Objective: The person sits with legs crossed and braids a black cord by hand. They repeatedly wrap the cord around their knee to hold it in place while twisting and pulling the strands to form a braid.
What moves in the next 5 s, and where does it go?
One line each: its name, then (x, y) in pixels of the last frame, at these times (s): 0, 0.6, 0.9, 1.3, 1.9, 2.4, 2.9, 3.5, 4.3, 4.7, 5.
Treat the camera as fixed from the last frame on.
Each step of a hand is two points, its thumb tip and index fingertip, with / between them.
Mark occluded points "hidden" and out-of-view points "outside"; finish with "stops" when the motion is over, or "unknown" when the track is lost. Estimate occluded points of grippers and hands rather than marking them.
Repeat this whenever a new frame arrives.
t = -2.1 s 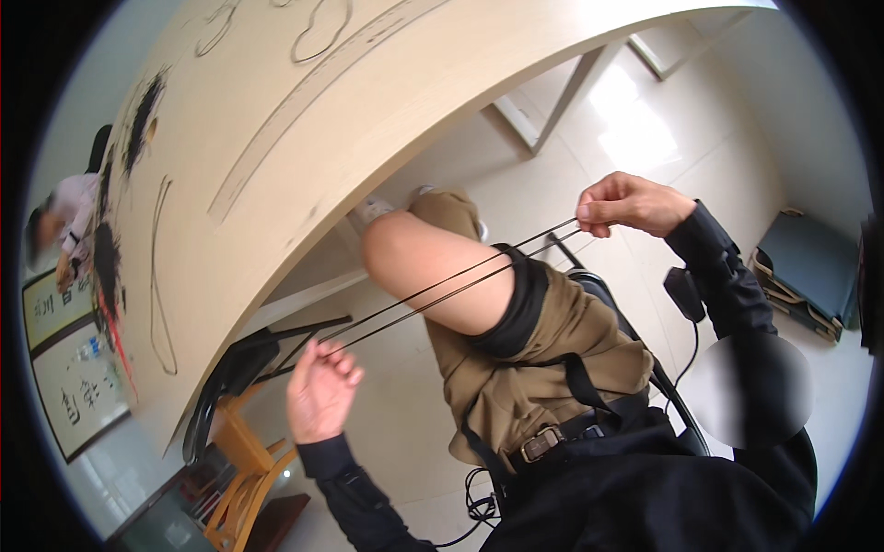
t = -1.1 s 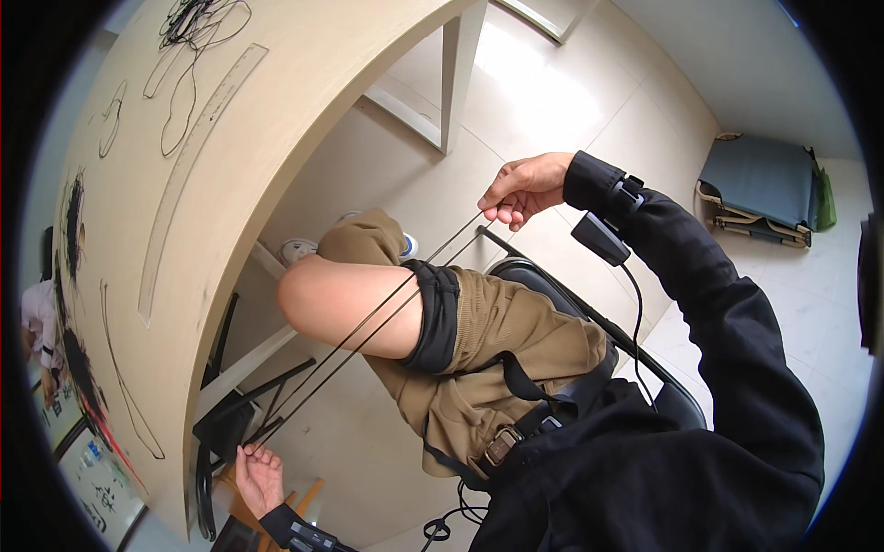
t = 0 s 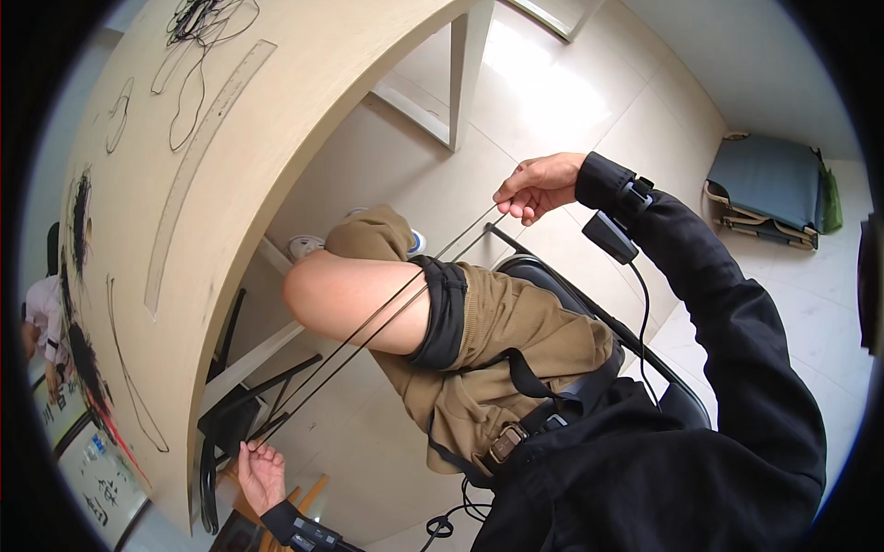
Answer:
black braided cord: (377, 331) (344, 374) (349, 369) (354, 386) stops
left hand: (239, 443)/(249, 448) (332, 393)/(341, 389) (329, 400)/(339, 389) (349, 406)/(332, 392) (344, 404)/(324, 392) (350, 400)/(329, 387) (356, 399)/(335, 385) (361, 395)/(341, 384) (360, 395)/(339, 382) stops
right hand: (497, 196)/(502, 212) (356, 381)/(341, 353) (369, 365)/(370, 351) (373, 374)/(383, 365) (371, 371)/(379, 364) stops

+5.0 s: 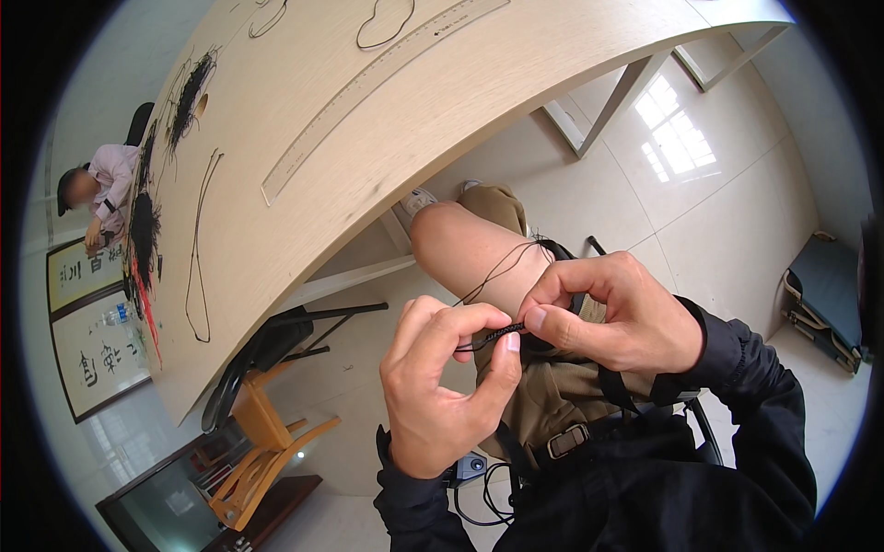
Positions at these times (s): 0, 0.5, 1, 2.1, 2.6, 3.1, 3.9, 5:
black braided cord: (507, 330) (506, 332) (515, 317) (488, 321) (461, 298) (478, 283) (500, 271) (490, 299)
left hand: (505, 340)/(500, 319) (508, 340)/(501, 322) (508, 331)/(505, 328) (423, 284)/(442, 306) (347, 301)/(358, 320) (349, 310)/(360, 314) (379, 311)/(388, 316) (299, 353)/(299, 356)
right hand: (540, 320)/(533, 320) (537, 320)/(530, 321) (534, 314)/(539, 314) (526, 305)/(530, 326) (577, 246)/(588, 275) (612, 218)/(619, 238) (626, 197)/(629, 219) (631, 232)/(635, 250)

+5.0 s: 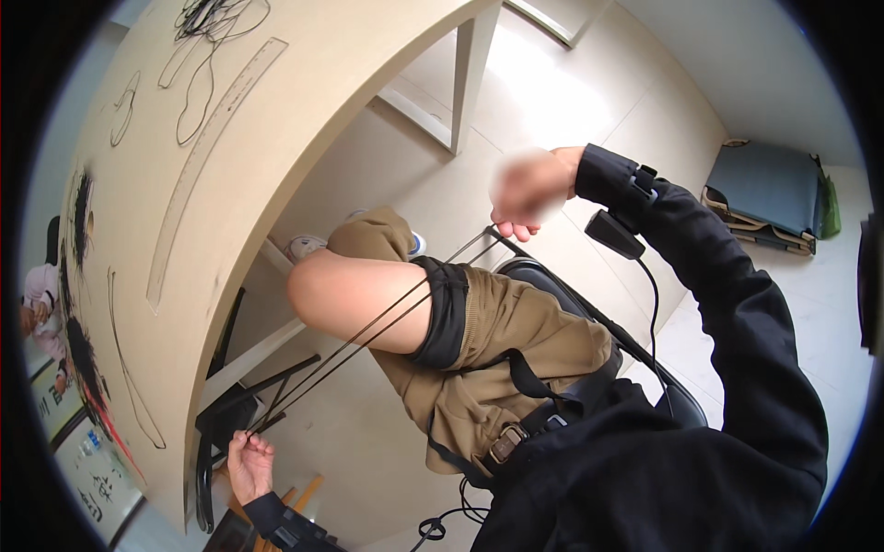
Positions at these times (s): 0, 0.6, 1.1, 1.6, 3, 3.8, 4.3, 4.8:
black braided cord: (377, 333) (379, 327) (378, 329) (371, 329) (319, 423) (343, 389) (336, 378) (336, 381)
left hand: (239, 434)/(241, 437) (234, 444)/(237, 445) (231, 445)/(235, 448) (225, 450)/(230, 446) (220, 511)/(207, 483) (336, 405)/(338, 394) (339, 386)/(327, 371) (348, 382)/(324, 373)
right hand: (497, 218)/(508, 234) (497, 213)/(505, 230) (497, 209)/(502, 227) (496, 199)/(501, 217) (356, 401)/(360, 390) (368, 387)/(357, 372) (347, 369)/(371, 371) (342, 368)/(360, 371)

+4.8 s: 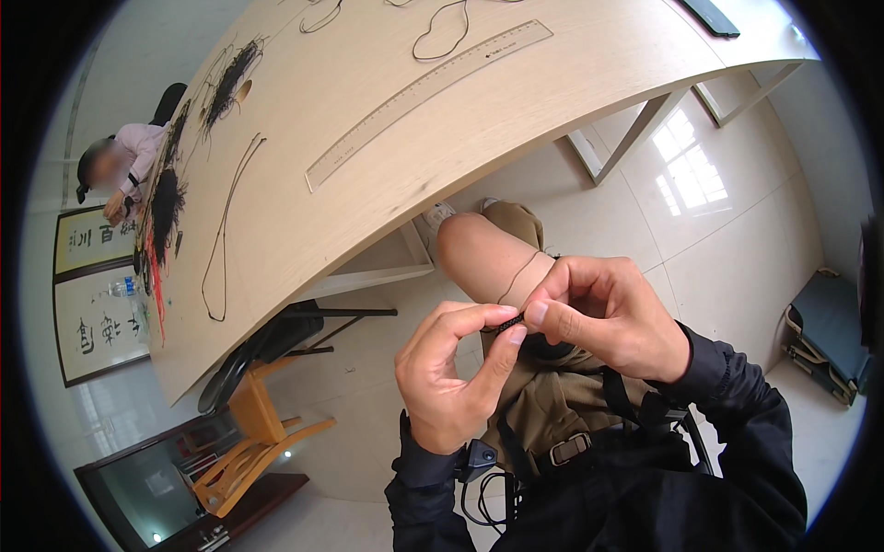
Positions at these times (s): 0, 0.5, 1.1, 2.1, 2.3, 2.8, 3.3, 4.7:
black braided cord: (512, 320) (513, 317) (516, 318) (509, 322) (512, 321) (512, 320) (513, 326) (519, 345)
left hand: (515, 327)/(505, 309) (504, 330)/(490, 310) (505, 331)/(495, 312) (492, 329)/(488, 319) (492, 330)/(490, 318) (487, 331)/(487, 318) (510, 330)/(502, 307) (526, 345)/(520, 331)
right hand: (535, 309)/(535, 320) (537, 309)/(534, 320) (541, 322)/(537, 302) (536, 326)/(534, 309) (539, 326)/(536, 311) (539, 327)/(535, 302) (540, 326)/(536, 312) (543, 333)/(540, 336)

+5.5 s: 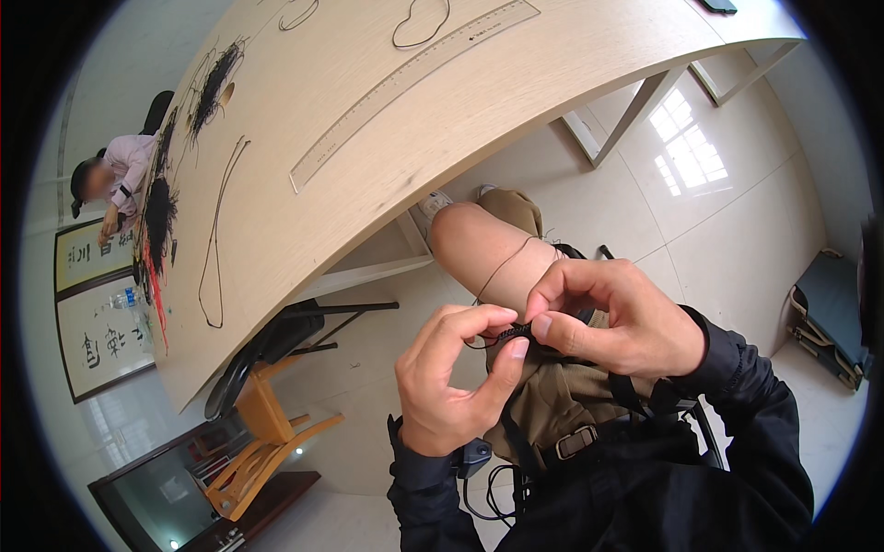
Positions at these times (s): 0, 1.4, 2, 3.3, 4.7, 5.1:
black braided cord: (517, 330) (517, 325) (516, 327) (499, 317) (520, 310) (516, 306)
left hand: (512, 335)/(504, 319) (503, 330)/(498, 321) (506, 335)/(500, 323) (281, 378)/(266, 347) (512, 314)/(512, 311) (511, 314)/(513, 306)
right hand: (544, 325)/(539, 322) (543, 326)/(534, 316) (541, 321)/(538, 321) (531, 306)/(529, 304) (544, 298)/(544, 294) (552, 283)/(550, 276)

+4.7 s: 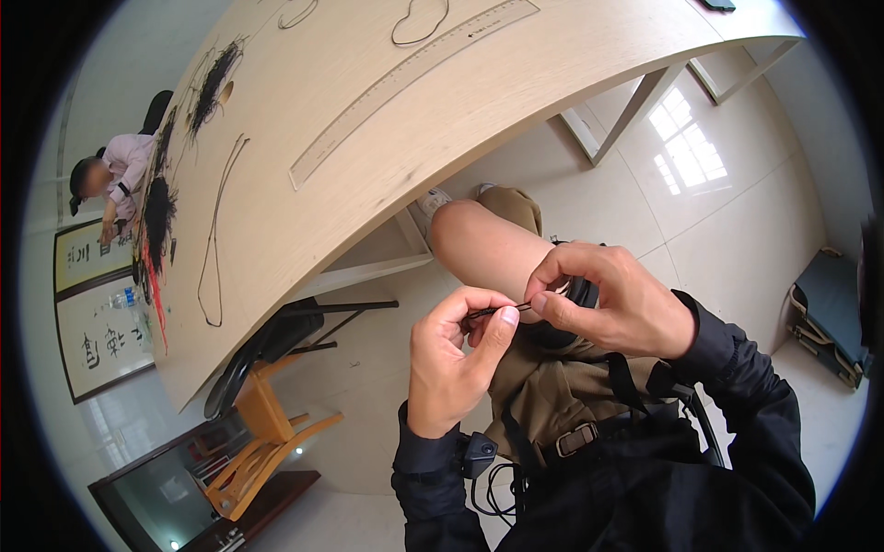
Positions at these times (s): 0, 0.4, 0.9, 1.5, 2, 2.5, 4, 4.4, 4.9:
black braided cord: (521, 306) (517, 302) (512, 310) (524, 305) (504, 291) (510, 275) (549, 297) (536, 285) (530, 275)
left hand: (512, 310)/(512, 307) (511, 310)/(513, 302) (507, 321)/(501, 302) (519, 312)/(514, 306) (500, 295)/(501, 290) (481, 290)/(505, 280) (540, 304)/(541, 296) (524, 287)/(528, 279) (516, 281)/(530, 278)
right hand: (544, 294)/(544, 290) (552, 278)/(551, 272) (545, 304)/(549, 302) (547, 300)/(544, 287) (556, 294)/(538, 247) (552, 268)/(548, 243) (555, 265)/(554, 256) (547, 278)/(545, 299) (548, 292)/(548, 271)

